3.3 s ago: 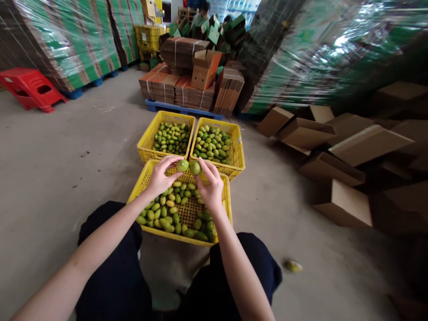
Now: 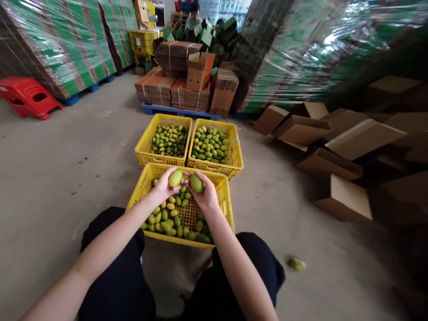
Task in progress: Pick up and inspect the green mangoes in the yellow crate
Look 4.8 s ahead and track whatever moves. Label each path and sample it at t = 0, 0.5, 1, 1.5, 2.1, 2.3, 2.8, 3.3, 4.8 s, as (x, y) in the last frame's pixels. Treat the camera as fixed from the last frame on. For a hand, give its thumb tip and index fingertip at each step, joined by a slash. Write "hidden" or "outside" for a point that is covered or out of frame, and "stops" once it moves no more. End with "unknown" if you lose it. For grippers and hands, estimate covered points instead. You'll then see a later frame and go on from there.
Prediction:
plump light green mango: (197, 184) (203, 183) (220, 191) (220, 197) (199, 206) hidden hidden hidden hidden
left hand: (178, 165)/(186, 175) (180, 170)/(186, 167) (171, 222)/(176, 223) (154, 171)/(149, 164) (161, 206)/(161, 200) (161, 206)/(158, 201) (158, 212)/(155, 207) (154, 207)/(153, 201) (163, 203)/(165, 190)
right hand: (197, 171)/(192, 174) (209, 171)/(203, 169) (223, 185)/(220, 178) (222, 192)/(219, 185) (195, 188)/(197, 188) (232, 158)/(227, 163) (201, 201)/(201, 200) (194, 209)/(195, 209) unknown

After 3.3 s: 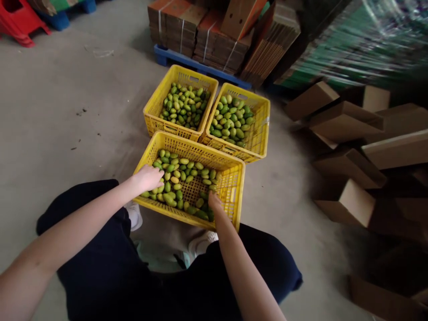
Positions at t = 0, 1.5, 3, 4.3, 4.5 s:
green mango: hidden (173, 177) (218, 161) (207, 162) (208, 153)
oblong green mango: hidden hidden (243, 160) (224, 169) (227, 163)
left hand: (163, 183)/(161, 176) (174, 182)/(177, 167) (225, 175)/(222, 155) (212, 153)/(209, 157) (213, 165)/(210, 142)

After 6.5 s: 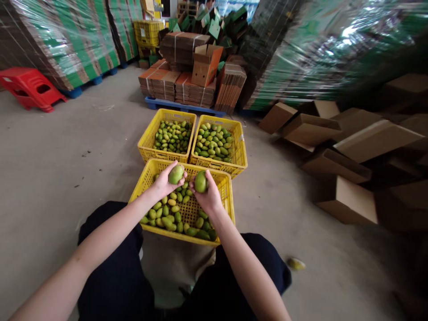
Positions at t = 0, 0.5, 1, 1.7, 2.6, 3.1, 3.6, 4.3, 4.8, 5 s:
green mango: (176, 174) (176, 177) (174, 177) (174, 178) (184, 172) (189, 175) (187, 173) (185, 169) stops
oblong green mango: (201, 182) (203, 185) (202, 187) (198, 190) (198, 177) (206, 174) (202, 172) (198, 170) (196, 170) (194, 170)
left hand: (178, 162)/(183, 170) (182, 164)/(182, 168) (176, 166)/(181, 168) (177, 168)/(180, 169) (182, 166)/(184, 165) (192, 185)/(191, 168) (190, 183)/(187, 167) (191, 175)/(190, 166) (184, 165)/(183, 165) (182, 164)/(181, 163)
right hand: (205, 169)/(200, 175) (204, 171)/(199, 173) (202, 175)/(200, 176) (197, 179)/(195, 178) (203, 168)/(196, 174) (199, 177)/(203, 167) (198, 179)/(205, 166) (201, 172)/(199, 165) (198, 175)/(201, 170) (196, 175)/(197, 169)

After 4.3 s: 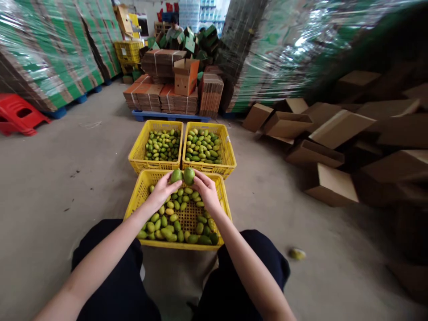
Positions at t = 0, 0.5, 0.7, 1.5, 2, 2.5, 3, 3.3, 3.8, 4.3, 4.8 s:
left hand: (183, 182)/(181, 173) (175, 172)/(174, 173) (174, 171)/(173, 171) (181, 176)/(182, 173) (180, 176)/(181, 171) (181, 176)/(180, 173) (178, 172)/(181, 172) (180, 175)/(182, 173) (180, 175)/(182, 173) (183, 187)/(181, 172) (183, 189)/(179, 175)
right hand: (192, 177)/(190, 170) (189, 181)/(192, 175) (188, 181)/(188, 175) (190, 181)/(193, 176) (192, 178)/(191, 172) (187, 181)/(188, 177) (191, 177)/(188, 175) (187, 180)/(185, 177) (188, 180)/(186, 176) (187, 185)/(190, 172) (191, 186)/(189, 175)

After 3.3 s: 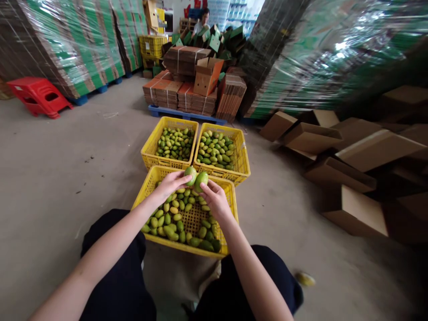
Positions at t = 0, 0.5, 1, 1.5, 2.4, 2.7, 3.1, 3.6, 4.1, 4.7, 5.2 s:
green mango: (191, 176) (190, 176) (191, 178) (190, 182) (191, 178) (191, 180) (188, 173) (182, 183) (184, 184) stops
oblong green mango: (201, 182) (202, 182) (204, 181) (204, 183) (204, 180) (204, 182) (206, 180) (212, 189) stops
left hand: (194, 177)/(195, 174) (194, 177)/(196, 175) (195, 190)/(194, 173) (195, 191)/(192, 176) (195, 181)/(191, 173) (194, 190)/(191, 174) (184, 171)/(188, 167) (184, 172)/(189, 177) (179, 170)/(188, 167) stops
right hand: (201, 183)/(198, 179) (202, 183)/(199, 179) (199, 188)/(204, 175) (203, 190)/(203, 178) (202, 182)/(205, 172) (200, 187)/(206, 176) (212, 180)/(208, 174) (213, 182)/(211, 177) (220, 182)/(216, 178) stops

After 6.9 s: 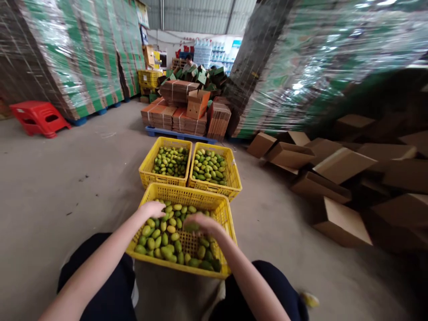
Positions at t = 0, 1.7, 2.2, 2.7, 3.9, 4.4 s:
dark green mango: hidden (209, 252) (209, 252) hidden (189, 194) (190, 196)
yellow-green mango: hidden hidden (208, 215) (210, 212) (203, 195) (202, 198)
left hand: (164, 216)/(164, 212) (197, 224)/(201, 226) unknown
right hand: (187, 220)/(189, 217) (202, 233)/(200, 214) (214, 220)/(207, 215) (211, 216)/(209, 210) (200, 199)/(203, 187) (199, 206)/(204, 192)

